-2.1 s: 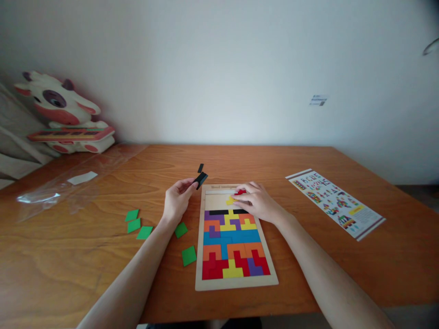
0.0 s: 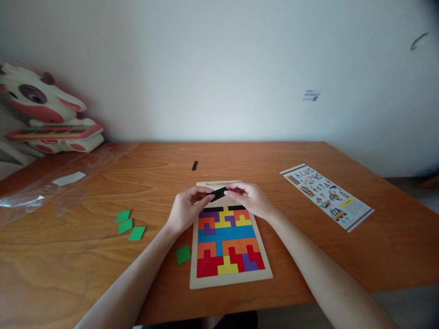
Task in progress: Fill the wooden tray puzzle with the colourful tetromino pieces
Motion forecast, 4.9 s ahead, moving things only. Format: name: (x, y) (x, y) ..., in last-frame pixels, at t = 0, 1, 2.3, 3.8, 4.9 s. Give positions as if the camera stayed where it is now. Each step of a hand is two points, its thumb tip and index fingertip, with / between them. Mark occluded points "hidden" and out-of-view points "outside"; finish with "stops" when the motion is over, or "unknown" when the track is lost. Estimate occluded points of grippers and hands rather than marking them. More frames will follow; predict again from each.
black bar piece: (219, 193) (234, 203) stops
black bar piece: (217, 195) (209, 198) (209, 207) stops
left hand: (214, 197)/(212, 192) (204, 195)/(203, 195) (211, 215)/(214, 205) (198, 193)/(199, 192) (197, 167)/(195, 166)
right hand: (226, 193)/(223, 189) (239, 202)/(237, 202) (237, 202)/(236, 203) (239, 185)/(236, 183) (241, 181)/(239, 180)

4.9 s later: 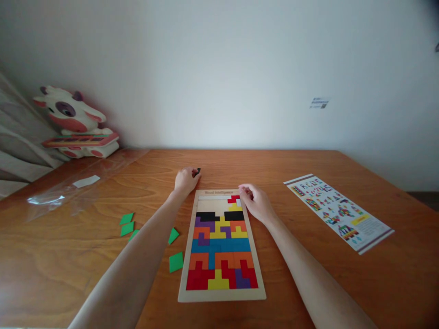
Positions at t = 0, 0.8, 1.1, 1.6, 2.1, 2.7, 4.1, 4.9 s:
black bar piece: (197, 172) (188, 190) stops
green square piece: (176, 262) (176, 262) (176, 262) (175, 261) (223, 203) (219, 211) stops
left hand: (199, 174)/(198, 173) (187, 192)/(192, 190) (187, 194)/(191, 192) stops
right hand: (240, 190)/(239, 188) (216, 214)/(215, 215) (169, 279)/(179, 256) (173, 273)/(176, 257) (222, 198)/(218, 198) (217, 207)/(216, 208) (229, 208)/(234, 201) (231, 207)/(236, 208)

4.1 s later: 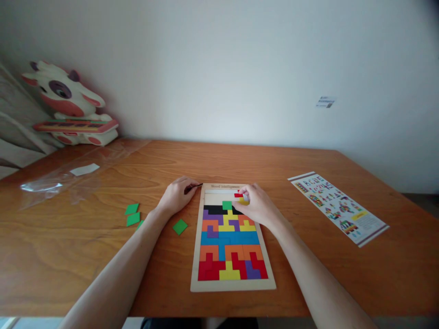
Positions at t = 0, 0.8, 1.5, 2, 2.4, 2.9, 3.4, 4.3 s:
black bar piece: (195, 186) (195, 185) (202, 188) (238, 196) (232, 195) (242, 200) stops
yellow T-shaped piece: (242, 201) (244, 202) (248, 212) stops
small white piece: hidden hidden hidden hidden (245, 188) (251, 183) (253, 183) hidden
left hand: (197, 187)/(198, 186) (196, 187)/(198, 186) (203, 190)/(206, 188) (235, 197)/(240, 196) (232, 197)/(237, 195) (241, 203)/(244, 201) (244, 212)/(248, 205) (229, 185)/(229, 186)
right hand: (236, 202)/(240, 194) (238, 200)/(243, 202) (243, 199)/(246, 195) (247, 199)/(244, 197) (247, 190)/(242, 189) (250, 183)/(252, 187) (251, 184)/(255, 188) (240, 196)/(240, 193)

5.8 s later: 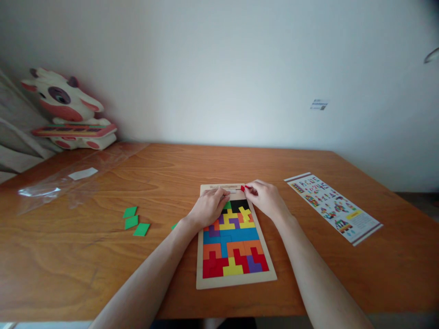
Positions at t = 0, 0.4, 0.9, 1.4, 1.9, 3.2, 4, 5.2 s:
yellow T-shaped piece: (245, 214) (245, 214) (245, 214) (245, 214) (245, 214) (242, 208) (238, 188) (217, 205)
red Z-shaped piece: (244, 188) (237, 187) (239, 182) (243, 181) (228, 189) (213, 172) (216, 178) (225, 188)
left hand: (228, 197)/(231, 197) (216, 181)/(213, 180) (216, 197)/(223, 197) (214, 191)/(218, 188) (225, 191)/(225, 191) (208, 176)/(209, 178) (211, 180)/(209, 184) (220, 188)/(219, 191)
right hand: (246, 189)/(243, 190) (240, 187)/(240, 185) (244, 181)/(244, 182) (247, 181)/(247, 180) (235, 190)/(234, 189) (242, 212)/(244, 206) (237, 191)/(239, 190) (233, 186)/(231, 181)

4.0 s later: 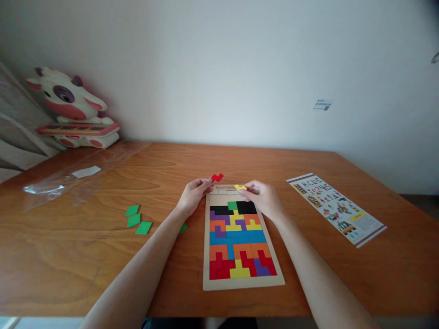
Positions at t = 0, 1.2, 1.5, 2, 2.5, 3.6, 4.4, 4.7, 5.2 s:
yellow T-shaped piece: (240, 187) (219, 204) stops
red Z-shaped piece: (217, 177) (227, 187) (226, 194) (226, 202) (227, 195) (228, 191) (237, 188) (238, 189) (231, 193)
left hand: (213, 179)/(211, 183) (222, 188)/(221, 190) (223, 191)/(223, 193) (224, 195)/(224, 193) (219, 189)/(218, 181) (219, 191)/(219, 184) stops
right hand: (239, 191)/(241, 190) (235, 186)/(233, 181) (228, 195)/(225, 187) (227, 198)/(224, 191) (226, 199)/(224, 197) (229, 195)/(227, 190) (231, 190)/(235, 187) (231, 190)/(238, 191) (229, 194)/(231, 187)

